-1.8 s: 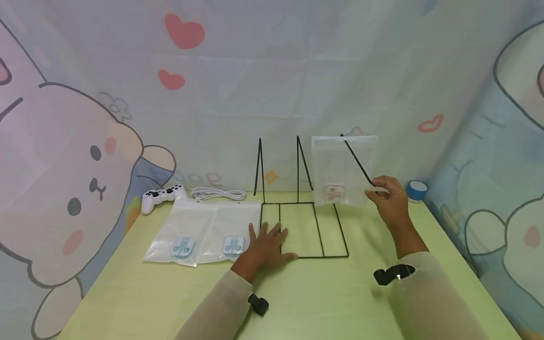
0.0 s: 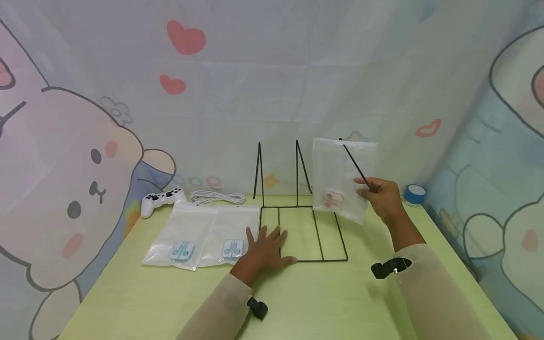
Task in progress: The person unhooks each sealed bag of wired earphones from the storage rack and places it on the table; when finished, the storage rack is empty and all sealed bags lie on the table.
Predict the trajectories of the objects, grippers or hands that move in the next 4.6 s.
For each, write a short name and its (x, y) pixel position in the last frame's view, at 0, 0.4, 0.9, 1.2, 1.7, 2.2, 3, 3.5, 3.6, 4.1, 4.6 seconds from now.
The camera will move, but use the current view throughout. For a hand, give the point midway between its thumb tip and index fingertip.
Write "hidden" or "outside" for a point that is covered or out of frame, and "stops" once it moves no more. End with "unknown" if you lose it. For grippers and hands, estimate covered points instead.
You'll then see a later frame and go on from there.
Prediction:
sealed bag with pink earphones: (343, 179) (345, 187) (349, 198) (353, 204) (359, 214) (365, 222) (369, 226) (369, 227) (368, 228) (367, 225) (380, 221)
right hand: (350, 185) (352, 193) (357, 202) (360, 208) (366, 216) (373, 224) (379, 229) (379, 231) (378, 232) (372, 225) (386, 219)

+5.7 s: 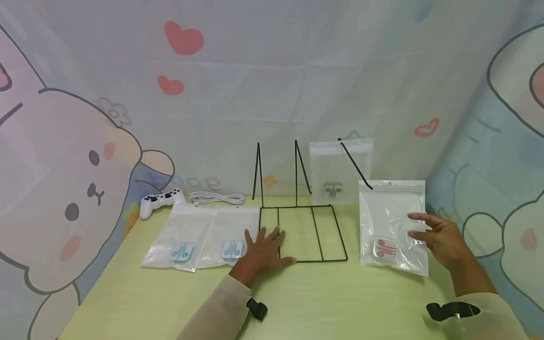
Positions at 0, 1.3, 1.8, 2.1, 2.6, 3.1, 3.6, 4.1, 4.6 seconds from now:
sealed bag with pink earphones: (393, 227) (385, 227) (380, 231) (375, 232) (373, 234) stops
right hand: (396, 220) (382, 219) (381, 226) (377, 226) (375, 226) (373, 230) (373, 229) (377, 224) (373, 204)

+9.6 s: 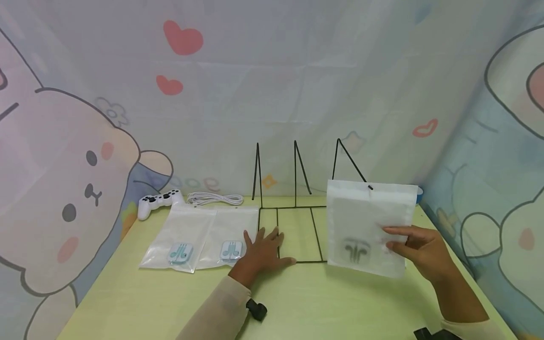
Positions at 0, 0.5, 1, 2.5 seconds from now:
sealed bag with black earphones: (370, 229) (374, 233) (386, 242) (420, 223)
right hand: (377, 235) (381, 239) (396, 243) (415, 214)

